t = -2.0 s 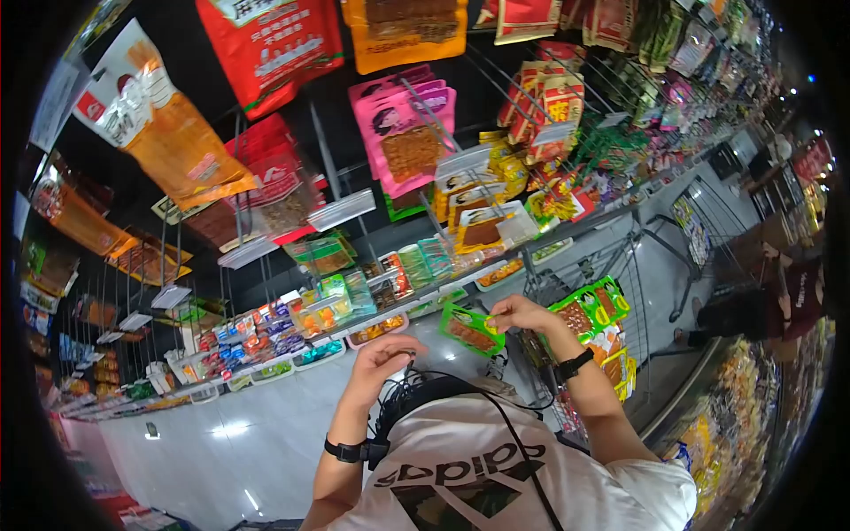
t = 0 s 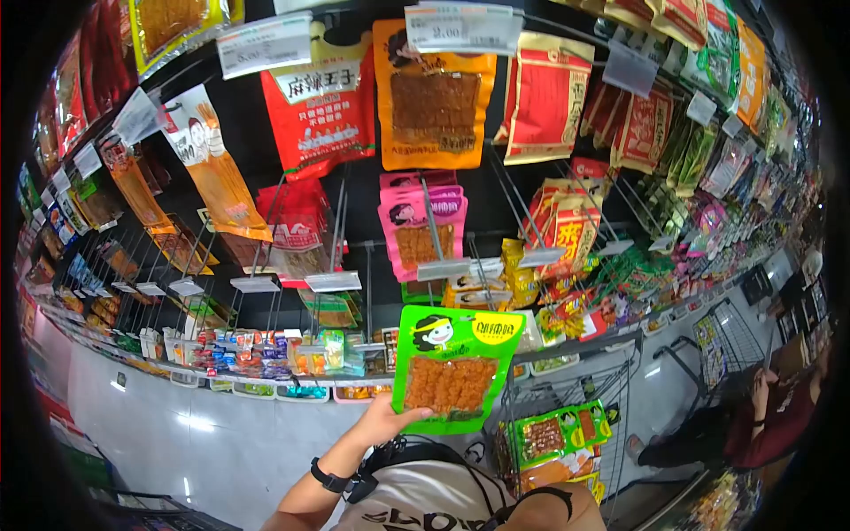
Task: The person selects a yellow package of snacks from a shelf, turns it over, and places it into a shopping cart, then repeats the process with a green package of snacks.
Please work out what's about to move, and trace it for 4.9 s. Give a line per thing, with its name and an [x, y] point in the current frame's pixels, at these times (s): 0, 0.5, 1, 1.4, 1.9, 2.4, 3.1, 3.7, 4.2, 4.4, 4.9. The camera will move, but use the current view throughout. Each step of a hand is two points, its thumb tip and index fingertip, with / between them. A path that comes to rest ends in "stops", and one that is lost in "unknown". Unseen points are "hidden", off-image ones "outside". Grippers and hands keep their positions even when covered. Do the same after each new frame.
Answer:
green snack package: [453, 370] [428, 370] [451, 364] [481, 357] [481, 352] [512, 362] [434, 338] [573, 366] [676, 449] [623, 472] [598, 468]
left hand: [429, 413]/[430, 399] [414, 413]/[413, 390] [430, 413]/[433, 394] [447, 407]/[452, 389] [440, 403]/[452, 386] [466, 415]/[474, 408] [428, 400]/[431, 392] [471, 412]/[478, 397] [522, 432]/[536, 424] [519, 430]/[529, 420] [498, 415]/[505, 406]
right hand: outside [536, 415]/[531, 404] [489, 416]/[485, 402] [481, 410]/[478, 388] [479, 415]/[478, 391] [494, 428]/[503, 408] [458, 391]/[452, 381] [529, 405]/[526, 396] [593, 478]/[592, 476] [561, 492]/[560, 494] [543, 492]/[543, 496]

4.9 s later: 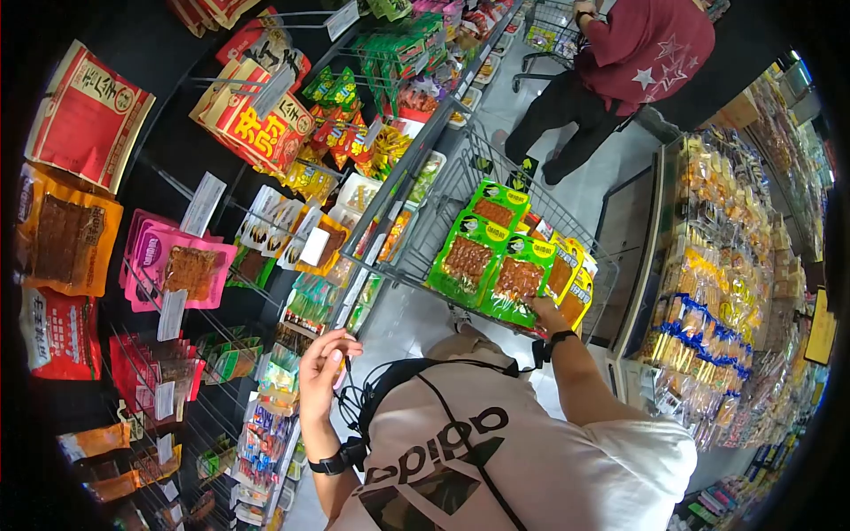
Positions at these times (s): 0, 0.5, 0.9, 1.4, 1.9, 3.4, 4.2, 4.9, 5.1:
green snack package: [519, 277] [519, 281] [519, 277] [553, 197] stops
green snack package: [466, 259] [466, 259] [466, 259] [459, 265] [476, 239] [498, 186] stops
left hand: [340, 352]/[344, 331] [344, 361]/[347, 340] [321, 384]/[322, 364] [317, 384]/[317, 365] [353, 349]/[350, 332] [339, 325]/[341, 312] [269, 362]/[267, 344] [280, 344]/[276, 331] [281, 351]/[277, 338]
right hand: [523, 299]/[529, 300] [536, 289]/[543, 293] [521, 258]/[525, 252] [472, 238]/[469, 237] [488, 236]/[485, 236] [490, 194]/[490, 199] [345, 222]/[337, 218] [328, 224]/[321, 219] [327, 226]/[328, 224]

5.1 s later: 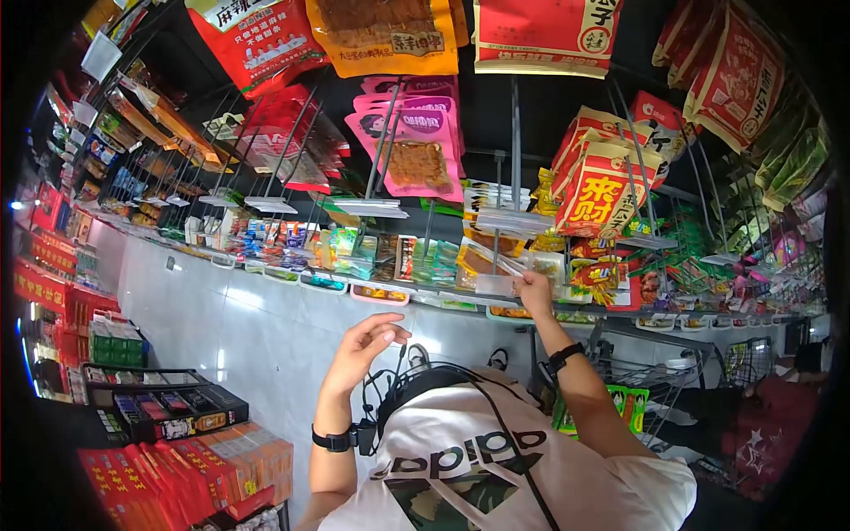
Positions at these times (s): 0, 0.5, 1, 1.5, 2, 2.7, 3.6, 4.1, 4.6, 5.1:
yellow and white snack package: [487, 264] [505, 319] [492, 346] [497, 313] [523, 341] [559, 382] [569, 381] [536, 373] [494, 358] [474, 350]
left hand: [394, 334]/[402, 319] [425, 331]/[435, 318] [422, 330]/[434, 314] [441, 350]/[461, 307] unknown
right hand: [515, 280]/[517, 278] [511, 319]/[516, 319] [512, 359]/[510, 352] [517, 374]/[516, 344] unknown

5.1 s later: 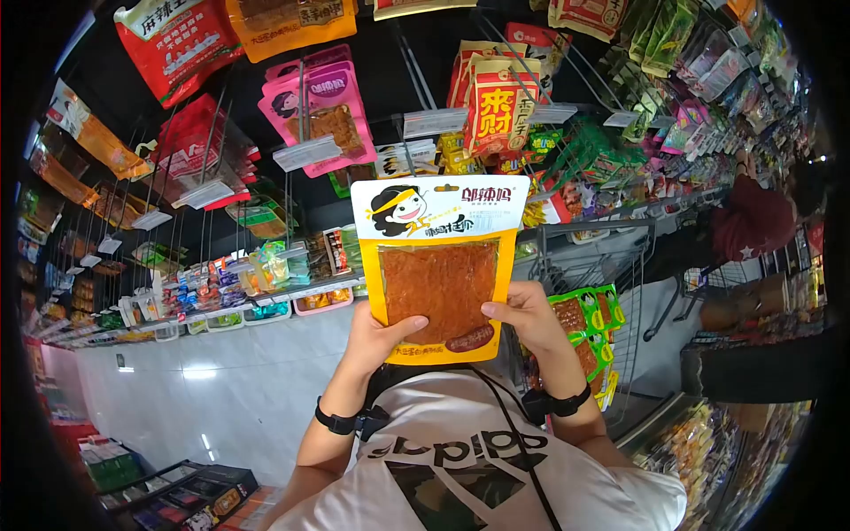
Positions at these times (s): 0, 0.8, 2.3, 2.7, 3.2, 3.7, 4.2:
yellow and white snack package: [440, 271] [452, 366] [448, 292] [484, 287] [472, 387] [479, 333] [531, 289]
left hand: [425, 317]/[422, 295] [402, 345]/[409, 324] [431, 328]/[433, 311] [451, 333]/[447, 286] [426, 346]/[444, 339] [423, 347]/[427, 335] [478, 327]/[484, 307]
right hand: [486, 309]/[475, 298] [483, 320]/[470, 312] [485, 328]/[479, 296] [498, 309]/[493, 286] [501, 356]/[491, 345] [504, 355]/[500, 324] [548, 349]/[545, 338]

